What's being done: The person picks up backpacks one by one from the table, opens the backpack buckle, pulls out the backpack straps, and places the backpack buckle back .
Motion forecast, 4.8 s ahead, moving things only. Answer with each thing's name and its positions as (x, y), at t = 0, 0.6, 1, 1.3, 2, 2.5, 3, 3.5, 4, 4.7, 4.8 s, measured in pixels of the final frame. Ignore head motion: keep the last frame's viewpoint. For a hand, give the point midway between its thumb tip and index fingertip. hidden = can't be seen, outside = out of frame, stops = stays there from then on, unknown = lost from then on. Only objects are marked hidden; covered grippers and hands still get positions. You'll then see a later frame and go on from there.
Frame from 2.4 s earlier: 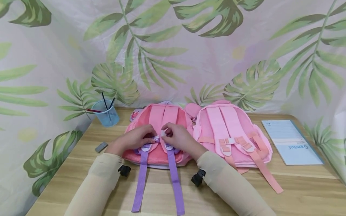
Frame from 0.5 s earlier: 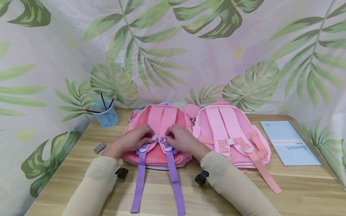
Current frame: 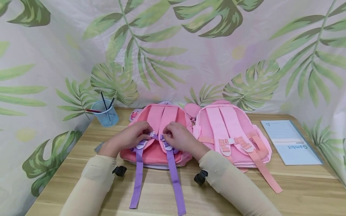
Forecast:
left hand: (145, 135) (143, 131) (142, 129) (142, 128) stops
right hand: (158, 135) (153, 133) (151, 134) (149, 132) (150, 127) (152, 126) (149, 125) (147, 124) (146, 125) (151, 126) (152, 126)

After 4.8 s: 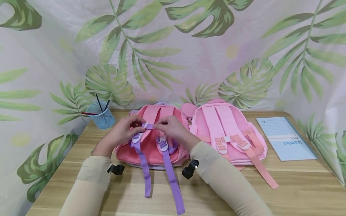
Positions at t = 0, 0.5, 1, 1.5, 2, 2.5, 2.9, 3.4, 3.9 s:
left hand: (140, 127) (139, 127) (139, 127) (139, 127) (140, 128) (140, 129) (142, 130) (141, 132) (139, 134)

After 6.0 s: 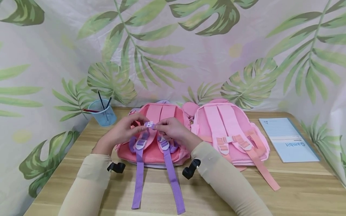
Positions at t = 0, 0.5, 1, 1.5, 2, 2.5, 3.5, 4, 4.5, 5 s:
left hand: (142, 126) (141, 126) (141, 126) (142, 126) (143, 127) (144, 127) (144, 137) (145, 138) (146, 135) (148, 125)

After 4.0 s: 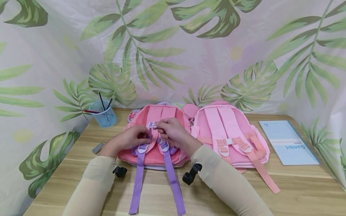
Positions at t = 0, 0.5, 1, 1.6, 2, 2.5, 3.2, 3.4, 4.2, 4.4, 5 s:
left hand: (145, 140) (146, 136) (148, 126) (146, 125) (146, 126) (145, 126) (146, 128) (146, 128) (146, 136) (147, 138) (147, 140)

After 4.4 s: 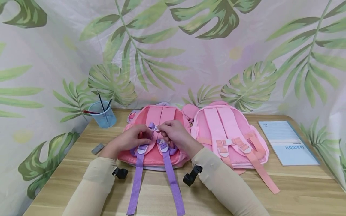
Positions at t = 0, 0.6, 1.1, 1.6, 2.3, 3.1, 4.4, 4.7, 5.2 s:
left hand: (146, 139) (146, 140) (146, 142) (147, 128) (147, 124) (149, 127) (147, 140) stops

